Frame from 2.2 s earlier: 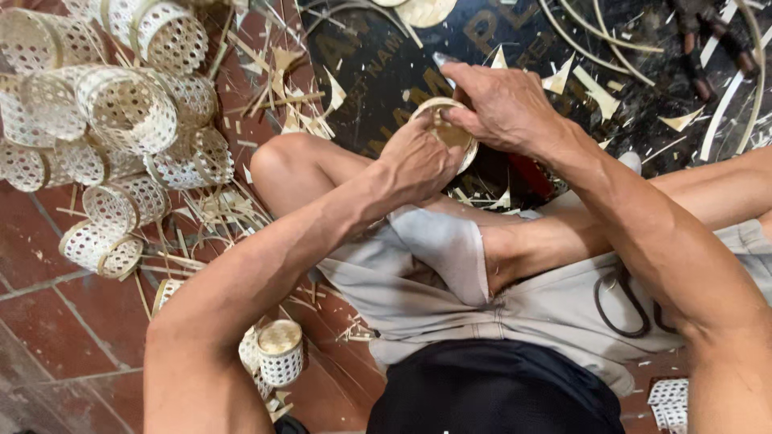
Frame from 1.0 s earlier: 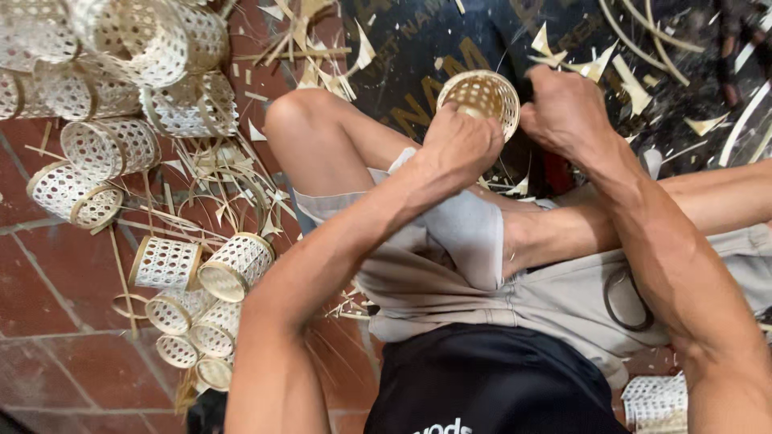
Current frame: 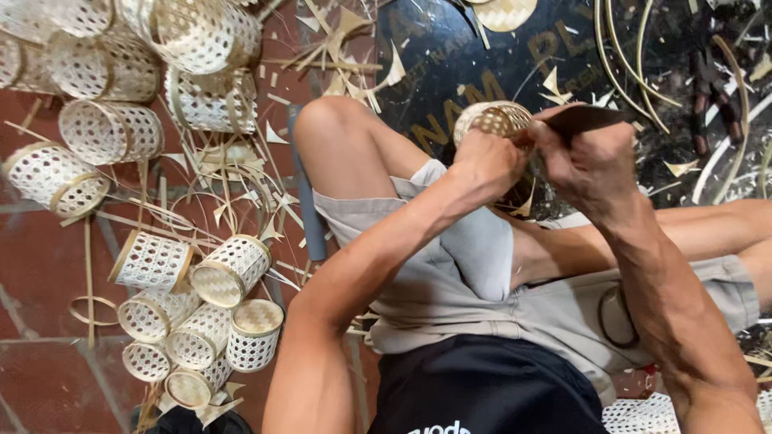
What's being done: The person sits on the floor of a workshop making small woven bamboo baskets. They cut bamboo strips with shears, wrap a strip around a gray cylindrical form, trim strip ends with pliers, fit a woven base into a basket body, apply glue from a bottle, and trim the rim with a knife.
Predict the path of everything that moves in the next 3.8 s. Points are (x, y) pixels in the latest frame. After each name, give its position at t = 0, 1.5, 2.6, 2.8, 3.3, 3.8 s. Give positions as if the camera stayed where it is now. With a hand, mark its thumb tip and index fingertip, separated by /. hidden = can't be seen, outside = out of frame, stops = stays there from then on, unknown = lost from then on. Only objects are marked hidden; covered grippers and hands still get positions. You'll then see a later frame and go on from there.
small woven bamboo basket: (491, 127) (507, 152) (500, 147) (501, 146) (511, 134) (509, 130)
knife with red handle: (567, 121) (578, 209) (549, 150) (550, 147) (571, 137) (543, 150)
left hand: (516, 158)/(508, 165) (486, 198)/(498, 115) (487, 180)/(495, 93) (490, 179)/(496, 89) (500, 172)/(502, 79) (495, 171)/(497, 85)
right hand: (531, 124)/(534, 124) (529, 202)/(538, 182) (516, 133)/(518, 128) (518, 129)/(522, 124) (531, 118)/(537, 121) (507, 142)/(505, 148)

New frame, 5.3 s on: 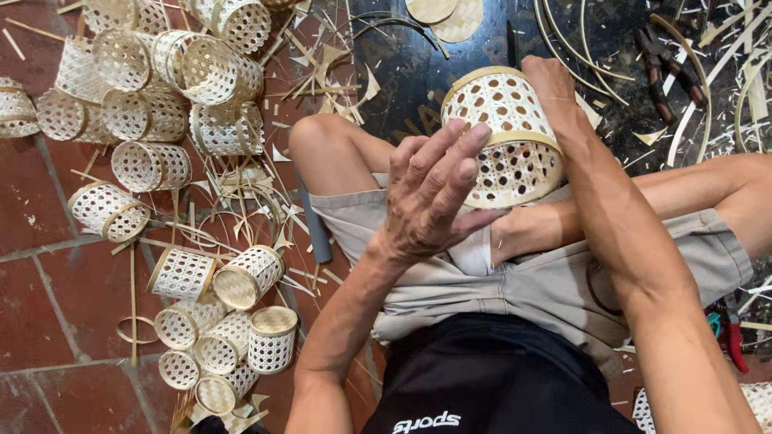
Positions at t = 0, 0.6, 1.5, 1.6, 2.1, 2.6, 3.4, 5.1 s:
small woven bamboo basket: (502, 136) (465, 155) (468, 116) (476, 115) (487, 123) (496, 121) (490, 120) (503, 148)
knife with red handle: (515, 66) (514, 87) (520, 99) (532, 97) (610, 113) (524, 105) (660, 58) (508, 123)
left hand: (513, 209)/(464, 158) (396, 172)/(437, 141) (457, 157)/(453, 68) (463, 167)/(454, 73) (477, 186)/(467, 96) (494, 179)/(484, 97) (472, 150)/(447, 90) (460, 189)/(460, 116)
right hand: (505, 72)/(520, 71) (539, 117)/(529, 121) (500, 79)/(525, 70) (519, 72)/(533, 77) (641, 123)/(654, 88) (521, 132)/(519, 109) (644, 48)/(625, 64) (612, 109)/(591, 119)

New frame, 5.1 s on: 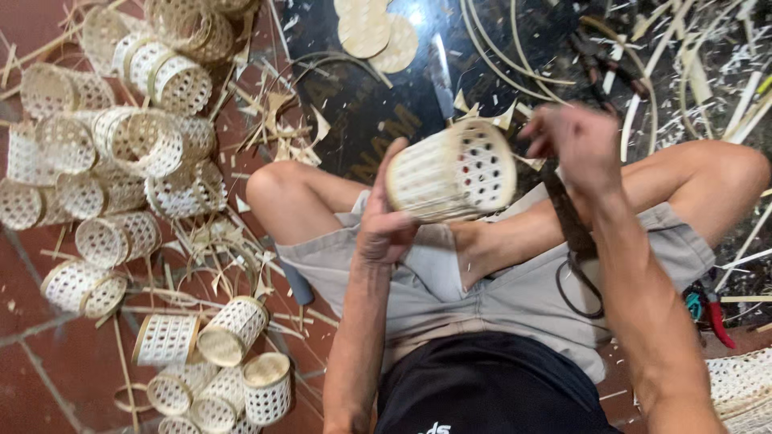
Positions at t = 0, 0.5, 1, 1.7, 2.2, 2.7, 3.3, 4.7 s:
small woven bamboo basket: (450, 171) (405, 211) (419, 217) (488, 364) (487, 359) (485, 334) (462, 322) (398, 221)
white glue bottle with red cap: hidden hidden (593, 93) (443, 308) (455, 312) hidden hidden (530, 180)
left hand: (412, 220)/(406, 144) (360, 198)/(400, 145) (363, 202)/(417, 175) (442, 278)/(512, 298) (441, 283)/(511, 307) (404, 318)/(477, 272) (412, 382)/(405, 262) (438, 250)/(365, 175)

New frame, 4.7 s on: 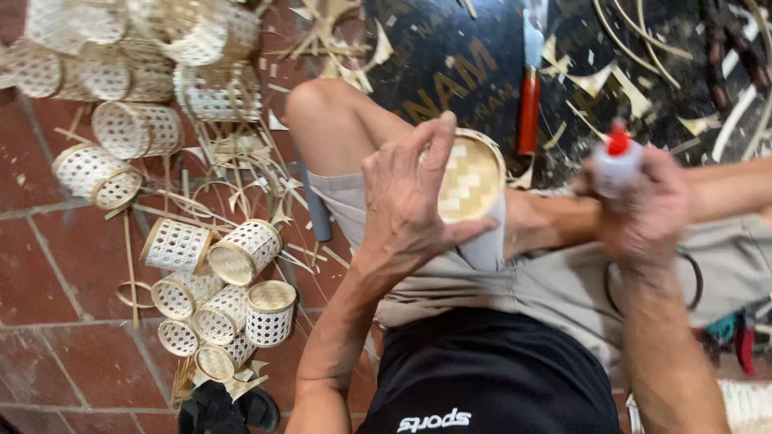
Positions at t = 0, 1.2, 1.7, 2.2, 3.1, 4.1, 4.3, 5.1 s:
small woven bamboo basket: (462, 178) (537, 207) (463, 184) (459, 179) (461, 202) (446, 186) (445, 187) (466, 84)
white glue bottle with red cap: (616, 163) (688, 124) outside hidden hidden hidden hidden outside
left hand: (495, 220)/(443, 116) (509, 280)/(516, 143) (484, 244)/(430, 135) (474, 229)/(421, 139) (492, 230)/(422, 170) (471, 245)/(411, 148) (460, 242)/(410, 145) (456, 133)/(448, 44)
right hand: (632, 178)/(616, 165) (682, 140)/(687, 97) (545, 6)/outside unknown

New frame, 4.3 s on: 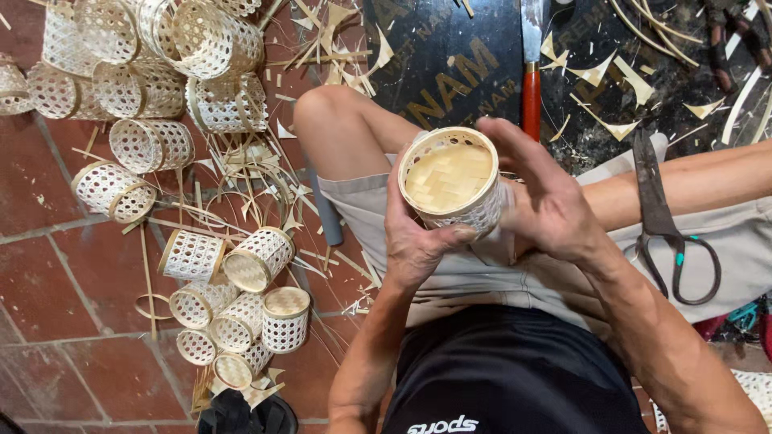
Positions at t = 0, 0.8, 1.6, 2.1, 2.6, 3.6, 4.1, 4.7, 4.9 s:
small woven bamboo basket: (452, 182) (468, 83) (497, 86) (499, 85) (500, 85) (499, 91) (500, 90) (501, 86) (505, 86)
knife with red handle: (532, 58) (532, 58) (668, 62) (544, 64) (541, 76) (575, 95) (556, 119) (579, 79) (554, 98)
left hand: (470, 235)/(416, 144) (461, 132)/(449, 44) (503, 139)/(474, 54) (506, 138)/(475, 54) (504, 138)/(476, 55) (506, 148)/(475, 69) (497, 152)/(476, 71) (503, 144)/(474, 61) (503, 140)/(476, 58)
right hand: (498, 232)/(496, 119) (484, 59)/(494, 49) (634, 71)/(640, 50) (516, 62)/(516, 53) (527, 70)/(527, 60) (578, 105)/(593, 88) (538, 114)/(538, 88) (552, 87)/(557, 71) (541, 85)/(550, 73)

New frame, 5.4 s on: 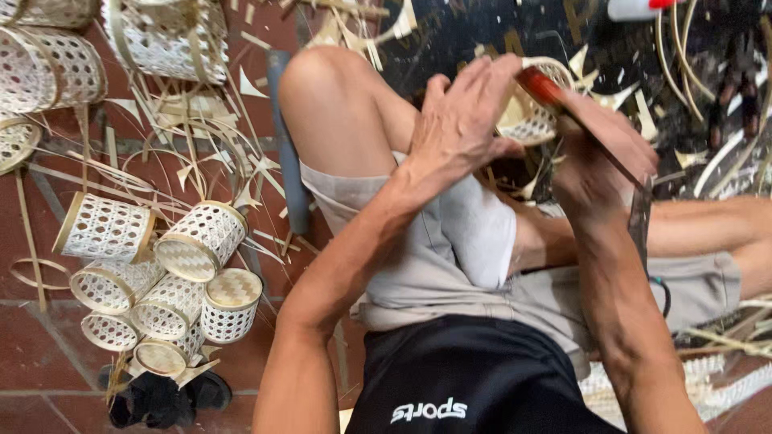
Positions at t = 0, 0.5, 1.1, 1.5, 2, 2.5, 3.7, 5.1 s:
small woven bamboo basket: (531, 102) (525, 93) (559, 220) (540, 226) (525, 229) (534, 210) (531, 104) (527, 90)
knife with red handle: (581, 123) (664, 107) (627, 205) (599, 223) (589, 238) (596, 249) (609, 140) (590, 96)
left hand: (515, 150)/(515, 57) (517, 148)/(507, 49) (557, 272)/(553, 145) (531, 271)/(530, 162) (495, 268)/(492, 193) (512, 239)/(519, 149) (503, 157)/(532, 49) (509, 139)/(526, 31)
right hand: (572, 107)/(575, 92) (647, 90)/(645, 78) (625, 210)/(607, 203) (594, 220)/(575, 217) (580, 233)/(565, 231) (574, 242)/(573, 236) (570, 126)/(590, 110) (573, 84)/(585, 75)

